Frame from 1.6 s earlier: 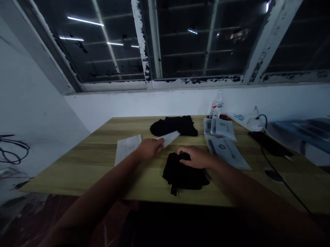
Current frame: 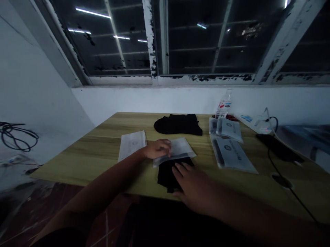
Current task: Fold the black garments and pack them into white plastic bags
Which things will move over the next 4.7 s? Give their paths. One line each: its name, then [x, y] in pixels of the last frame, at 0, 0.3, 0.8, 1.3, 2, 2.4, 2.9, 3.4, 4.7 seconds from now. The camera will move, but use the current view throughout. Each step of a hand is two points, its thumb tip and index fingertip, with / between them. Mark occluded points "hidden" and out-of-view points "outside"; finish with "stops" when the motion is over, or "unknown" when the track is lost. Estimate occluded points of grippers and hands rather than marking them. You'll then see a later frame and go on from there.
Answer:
black socks (first pair): [173, 173] [169, 167] [169, 159] [179, 148] [183, 143] [183, 153] [182, 165] [213, 155] hidden
white plastic bag (first): [174, 150] [170, 150] [167, 148] [175, 145] [180, 141] [177, 135] [185, 165] [219, 153] [228, 148]
black socks (second pair): [178, 125] [178, 125] [178, 125] [178, 125] [178, 125] [178, 125] [178, 125] [178, 125] [177, 153]
left hand: [171, 150]/[172, 155] [175, 151]/[182, 152] [172, 146]/[179, 146] [172, 144]/[182, 143] [170, 152]/[171, 155] [158, 137]/[160, 140] [162, 142]/[165, 146] [165, 140]/[166, 137] [154, 138]/[153, 142]
right hand: [173, 189]/[172, 169] [174, 176]/[167, 162] [166, 175]/[169, 170] [166, 169]/[168, 153] [173, 153]/[173, 153] [193, 138]/[192, 140] [181, 150]/[179, 142] [210, 128]/[205, 128] [198, 148]/[192, 149]

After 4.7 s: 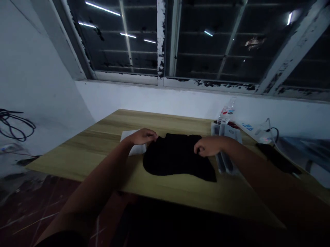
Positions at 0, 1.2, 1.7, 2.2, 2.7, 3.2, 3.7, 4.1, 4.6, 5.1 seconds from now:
black socks (second pair): [178, 156] [178, 162] [179, 163] [178, 142] [167, 154] [168, 152] [181, 155] [165, 152] [169, 170] [180, 181]
white plastic bag (second): [133, 142] [133, 142] [133, 142] [133, 142] [133, 142] [133, 142] [133, 142] [136, 143] [144, 141] [173, 142]
left hand: [156, 139]/[155, 142] [146, 132]/[146, 134] [150, 154]/[150, 149] [151, 137]/[148, 139] [146, 141]/[147, 136] [143, 142]/[142, 140] [173, 153]/[177, 150] [148, 126]/[145, 130] [152, 146]/[149, 147] [161, 148]/[164, 144]
right hand: [199, 152]/[194, 153] [211, 156]/[203, 153] [205, 160]/[201, 157] [205, 134]/[203, 129] [195, 147]/[194, 136] [195, 158]/[192, 139] [195, 148]/[190, 139] [168, 143]/[165, 127] [171, 184]/[168, 185] [179, 165]/[179, 164]

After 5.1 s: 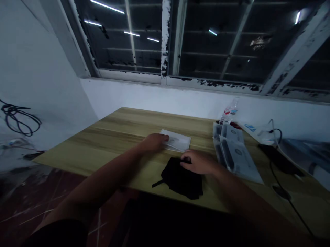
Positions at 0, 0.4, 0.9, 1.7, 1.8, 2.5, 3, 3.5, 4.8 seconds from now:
black socks (second pair): [181, 178] [178, 176] [177, 167] [175, 163] [174, 161] [166, 164] [171, 161] [167, 154] [180, 149]
white plastic bag (second): [175, 141] [185, 144] [186, 146] [181, 143] [180, 142] [177, 148] [175, 148] [174, 144] [183, 147]
left hand: [163, 146]/[166, 142] [170, 152]/[173, 152] [174, 152]/[173, 153] [167, 150]/[171, 149] [166, 150]/[172, 148] [176, 152]/[183, 152] [176, 152]/[183, 151] [174, 146]/[181, 144] [175, 143]/[184, 145]
right hand: [181, 163]/[181, 162] [181, 159]/[177, 159] [179, 164]/[175, 156] [182, 159]/[182, 151] [182, 159]/[179, 150] [175, 168]/[168, 157] [163, 181]/[164, 162] [161, 161]/[164, 150] [166, 161]/[166, 158]

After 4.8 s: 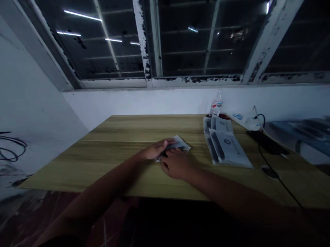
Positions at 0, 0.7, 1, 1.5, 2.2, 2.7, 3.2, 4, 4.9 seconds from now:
white plastic bag (first): [231, 148] [231, 148] [231, 148] [231, 148] [231, 148] [231, 148] [231, 148] hidden [176, 141]
black socks (second pair): [173, 149] hidden hidden hidden hidden [157, 139] [182, 128] hidden hidden
white plastic bag (second): [174, 147] [167, 143] [169, 141] [166, 143] [166, 143] [157, 138] [182, 127] [221, 126] [221, 126]
left hand: [166, 144]/[176, 145] [164, 144]/[171, 139] [164, 143]/[171, 138] [162, 143]/[170, 140] [161, 144]/[170, 140] [139, 125]/[142, 127] [144, 123]/[145, 125] [156, 132]/[155, 126] [164, 144]/[167, 137]
right hand: [161, 163]/[161, 160] [167, 145]/[166, 144] [168, 144]/[167, 144] [167, 146]/[165, 144] [168, 144]/[168, 145] [178, 141]/[178, 143] [194, 122]/[191, 123] unknown

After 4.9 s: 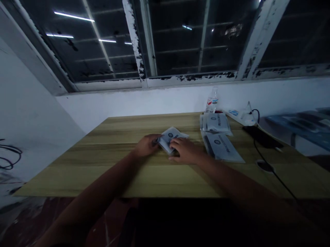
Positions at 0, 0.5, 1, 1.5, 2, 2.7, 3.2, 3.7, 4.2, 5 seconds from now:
black socks (first pair): hidden hidden hidden hidden hidden [168, 137] [165, 159] [165, 153] [166, 154] [167, 156]
white plastic bag (first): [173, 140] [170, 139] [166, 139] [166, 141] [170, 141] [169, 135] [161, 153] [149, 148] [129, 159] [129, 159]
left hand: [161, 143]/[164, 137] [161, 142]/[162, 139] [164, 143]/[162, 140] [168, 149]/[166, 146] [165, 145]/[162, 143] [156, 139]/[152, 138] [164, 149]/[166, 148] [154, 138]/[154, 141] [138, 129]/[135, 136] [143, 135]/[142, 136]
right hand: [170, 159]/[170, 150] [178, 138]/[173, 137] [173, 142]/[169, 139] [170, 147]/[166, 147] [181, 140]/[178, 141] [184, 136]/[181, 132] [169, 158]/[167, 155] [177, 153]/[172, 152] unknown

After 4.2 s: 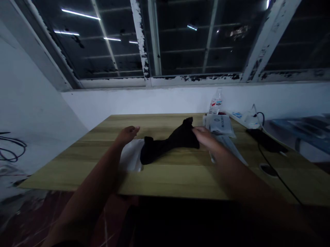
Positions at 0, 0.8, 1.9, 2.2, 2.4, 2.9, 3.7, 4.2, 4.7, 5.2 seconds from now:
black socks (first pair): [171, 153] [172, 155] [169, 147] [165, 141] [168, 138] stops
white plastic bag (first): [132, 155] [132, 155] [132, 155] [129, 156] [126, 156] [112, 155] stops
black socks (second pair): hidden hidden hidden hidden hidden hidden [181, 142] [188, 135] [200, 121] [169, 129]
white plastic bag (second): [220, 124] [220, 124] [220, 124] [220, 124] [220, 124] [219, 126] [178, 139] [187, 134] [200, 119] [171, 127]
left hand: [140, 127]/[137, 134] [145, 133]/[144, 135] [147, 140]/[147, 136] [138, 145]/[137, 140] [134, 148]/[133, 141] [150, 133]/[149, 132] [188, 105]/[179, 109] [190, 120]/[182, 120] [177, 126]/[171, 126] [178, 101]/[171, 105]

